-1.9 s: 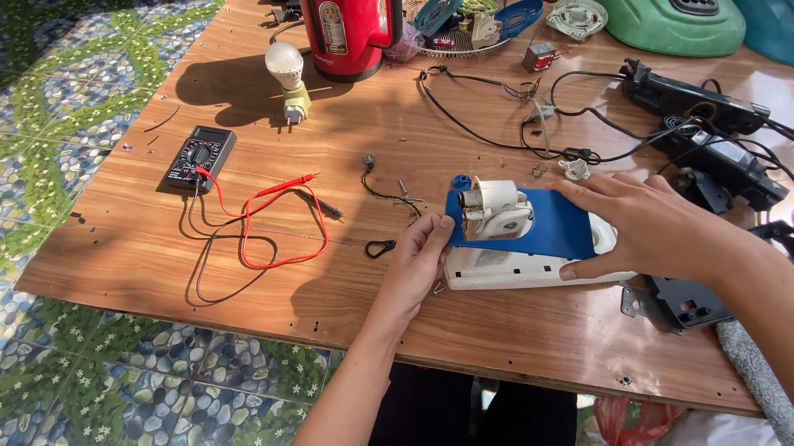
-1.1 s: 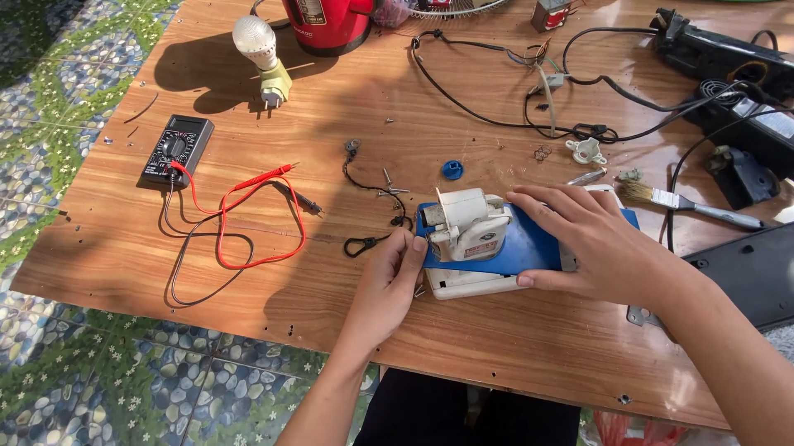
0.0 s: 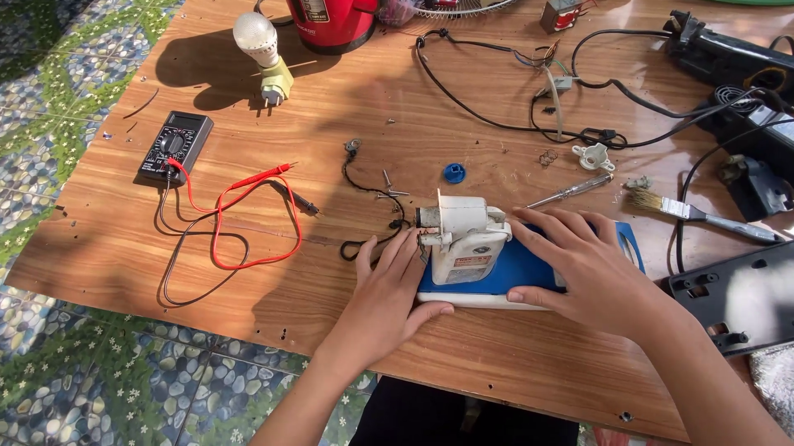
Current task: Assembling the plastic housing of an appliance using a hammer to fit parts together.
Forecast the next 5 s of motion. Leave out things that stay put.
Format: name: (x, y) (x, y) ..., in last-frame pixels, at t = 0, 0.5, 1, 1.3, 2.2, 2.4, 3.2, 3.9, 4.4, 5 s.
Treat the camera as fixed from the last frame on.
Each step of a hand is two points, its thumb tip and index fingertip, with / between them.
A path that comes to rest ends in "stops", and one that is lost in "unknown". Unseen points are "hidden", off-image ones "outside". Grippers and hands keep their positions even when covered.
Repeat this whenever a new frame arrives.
blue housing cover with white arm: (509, 260) (511, 254) (502, 263) (534, 255) (499, 277) (502, 281) (523, 281) (527, 267) (513, 280) (518, 280)
white plastic housing base: (499, 301) (496, 297) (500, 302) (514, 286) (493, 324) (490, 323) (507, 323) (516, 312) (521, 310) (542, 317)
left hand: (452, 309)/(425, 262) (453, 299)/(422, 269) (447, 309)/(418, 230) (438, 297)/(398, 227) (396, 287)/(386, 254) (436, 302)/(405, 244) (476, 303)/(435, 240) (463, 308)/(458, 220) (474, 337)/(447, 262) (585, 442)/(571, 367)
right hand: (507, 295)/(504, 219) (498, 285)/(504, 211) (492, 325)/(515, 215) (517, 305)/(551, 199) (472, 308)/(543, 247) (498, 328)/(546, 253) (619, 303)/(586, 344) (595, 373)/(672, 325) outside outside

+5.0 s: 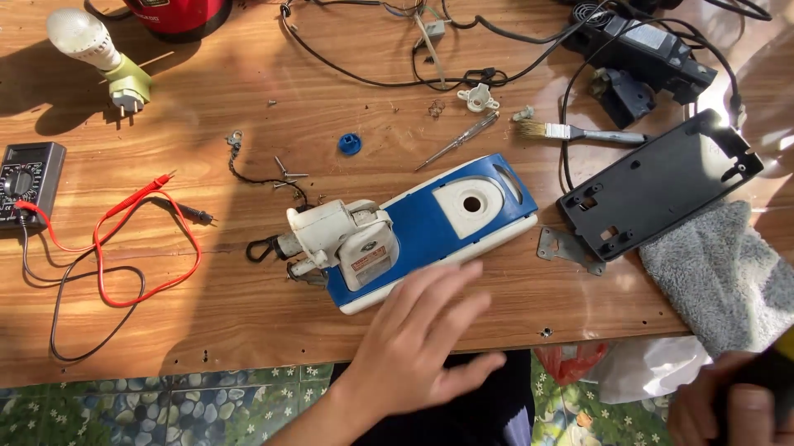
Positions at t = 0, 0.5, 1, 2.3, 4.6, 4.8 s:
blue housing cover with white arm: (412, 232) (389, 243) (390, 241) (380, 244) (413, 225) (431, 218)
white plastic housing base: (440, 261) (477, 251) (480, 247) (466, 261) (438, 259) (454, 257)
claw hammer with yellow and black handle: (779, 353) (602, 303) (639, 302) (569, 248) hidden (552, 293)
left hand: (498, 362)/(473, 299) (504, 258)/(473, 184) (504, 252)/(472, 184) (492, 264)/(466, 192) (387, 265)/(357, 218) (406, 255)/(374, 218)
right hand: (745, 390)/(727, 367) (574, 384)/(565, 383) (600, 390)/(591, 386) (574, 306)/(590, 345) unknown

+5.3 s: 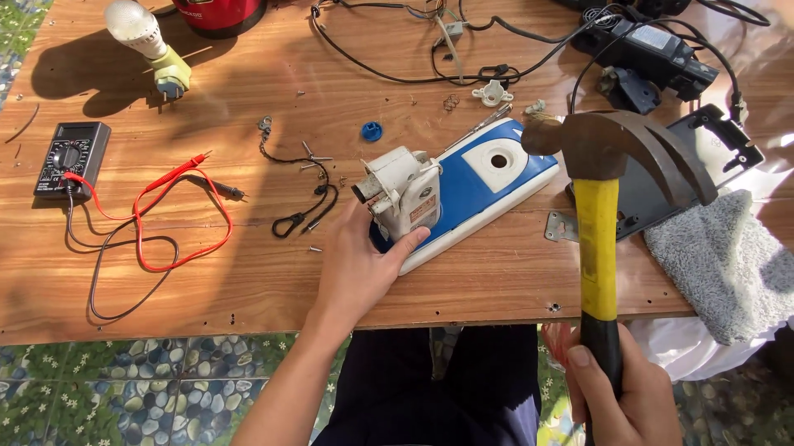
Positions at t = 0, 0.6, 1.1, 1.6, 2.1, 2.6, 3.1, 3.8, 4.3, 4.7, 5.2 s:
blue housing cover with white arm: (453, 192) (451, 193) (456, 190) (454, 178) (456, 179) (456, 176) (452, 214) (476, 210) (467, 217) (455, 224) (451, 205)
white plastic housing base: (478, 219) (462, 233) (468, 226) (466, 220) (469, 219) (478, 211) (425, 261) (451, 253) (446, 258) (444, 253) (446, 250)
claw hammer with yellow and black handle: (598, 266) (547, 286) (564, 299) (543, 291) (539, 276) (554, 283) (660, 311) (537, 328) (549, 321) (533, 312) (602, 325)
left hand: (424, 227)/(400, 190) (427, 232)/(396, 210) (442, 232)/(408, 206) (446, 231)/(407, 201) (446, 228)/(408, 194) (468, 245)/(414, 207) (482, 260)/(492, 194) (530, 186)/(514, 150) (526, 194)/(506, 150) (526, 196)/(505, 151) (445, 242)/(432, 147)
right hand: (577, 347)/(566, 364) (551, 361)/(537, 352) (550, 374)/(548, 397) (535, 364)/(528, 378) (539, 351)/(534, 363) (549, 363)/(532, 364) (614, 400)/(595, 391) (532, 397)/(526, 404) (545, 396)/(537, 406) (528, 397)/(525, 413) (560, 409)/(552, 422)

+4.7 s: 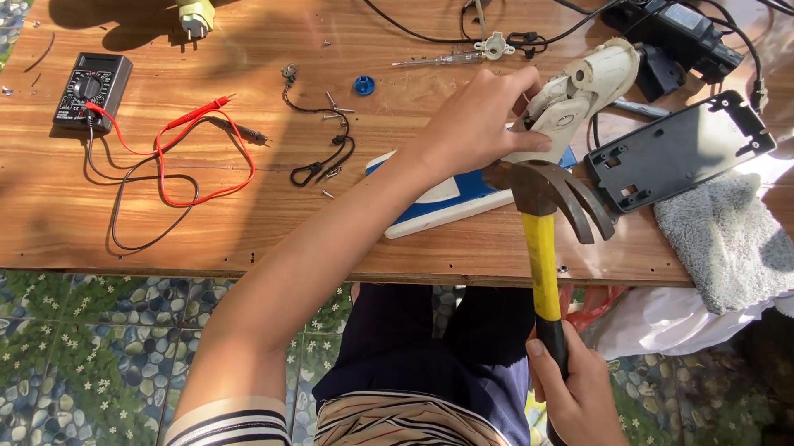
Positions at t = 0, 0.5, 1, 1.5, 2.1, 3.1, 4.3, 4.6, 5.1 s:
blue housing cover with white arm: (478, 183) (477, 163) (479, 166) (480, 167) (477, 175) (484, 164) (479, 146) (479, 144) (472, 144)
white plastic housing base: (465, 211) (468, 207) (479, 206) (466, 213) (481, 213) (491, 200) (493, 167) (490, 167) (482, 170)
claw hammer with yellow and black handle: (543, 273) (605, 283) (565, 266) (523, 284) (547, 289) (651, 292) (597, 273) (546, 233) (537, 230)
left hand: (550, 159)/(534, 115) (471, 196)/(461, 107) (449, 232)/(441, 114) (450, 233)/(445, 120) (449, 234)/(443, 124) (474, 202)/(465, 153) (545, 71)/outside (545, 71)/outside (545, 81)/(537, 22)
right hand: (532, 347)/(527, 363) (563, 357)/(553, 370) (531, 338)/(522, 347) (521, 352)/(516, 363) (528, 347)/(522, 370) (582, 358)/(565, 350) (556, 334)/(540, 314) (526, 298)/(513, 313) (528, 295)/(523, 319)

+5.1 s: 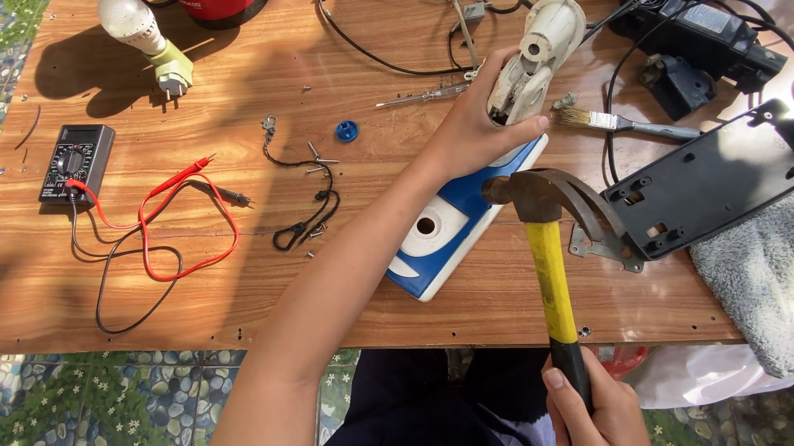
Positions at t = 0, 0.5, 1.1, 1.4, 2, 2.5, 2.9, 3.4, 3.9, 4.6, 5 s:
blue housing cover with white arm: (469, 196) (472, 197) (469, 205) (467, 205) (468, 203) (465, 204) (464, 206) (482, 194) (466, 174) (467, 184) (467, 185)
claw hammer with yellow and black handle: (553, 291) (548, 291) (562, 282) (574, 275) (765, 337) (583, 302) (576, 298) (652, 226) (597, 184) stops
left hand: (548, 123)/(533, 53) (556, 112)/(543, 67) (551, 131)/(535, 66) (547, 136)/(534, 66) (541, 137)/(528, 69) (544, 141)/(533, 65) (536, 134)/(525, 59) (488, 238)/(463, 149) (457, 245)/(463, 184) (462, 233)/(448, 172) (465, 230)/(445, 173)
right hand: (548, 368)/(544, 395) (552, 366)/(553, 374) (569, 360)/(569, 371) (575, 351)/(573, 351) (609, 397)/(595, 399) (593, 386)/(578, 395) (574, 374)/(556, 373) (658, 269)/(615, 269) (605, 294)/(639, 252) (515, 203)/(511, 220) (528, 208)/(502, 212)

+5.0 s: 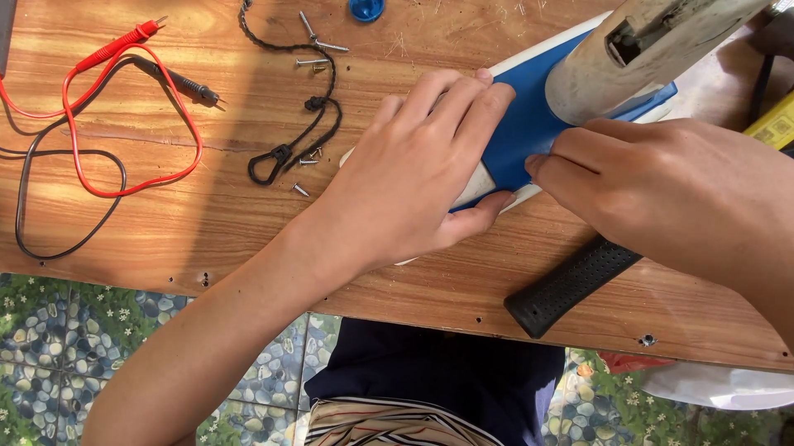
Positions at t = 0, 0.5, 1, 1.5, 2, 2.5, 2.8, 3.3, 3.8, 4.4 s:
blue housing cover with white arm: (524, 124) (519, 127) (516, 134) (523, 127) (522, 144) (508, 139) (501, 142) (489, 133) (508, 128) (502, 150)
white plastic housing base: (527, 193) (523, 194) (520, 198) (536, 184) (532, 208) (535, 197) (508, 212) (500, 211) (516, 200) (518, 211)
claw hammer with yellow and black handle: (759, 134) (759, 134) (759, 134) (759, 134) (756, 192) outside (597, 366) (572, 352) (595, 361) (752, 342)
left hand: (508, 195)/(500, 102) (506, 200)/(498, 105) (505, 202)/(500, 106) (478, 168)/(488, 104) (482, 261)/(484, 112) (468, 254)/(454, 89) (472, 253)/(444, 86) (469, 247)/(445, 92) (463, 250)/(452, 100) (426, 243)/(466, 106)
right hand: (603, 170)/(563, 171) (585, 169)/(542, 154) (576, 170)/(563, 178) (657, 201)/(690, 273) (668, 208)/(649, 218) (771, 334)/(734, 374) (553, 420)/(597, 343) (550, 404)/(584, 321) (565, 415)/(587, 323) (681, 379)/(704, 281)

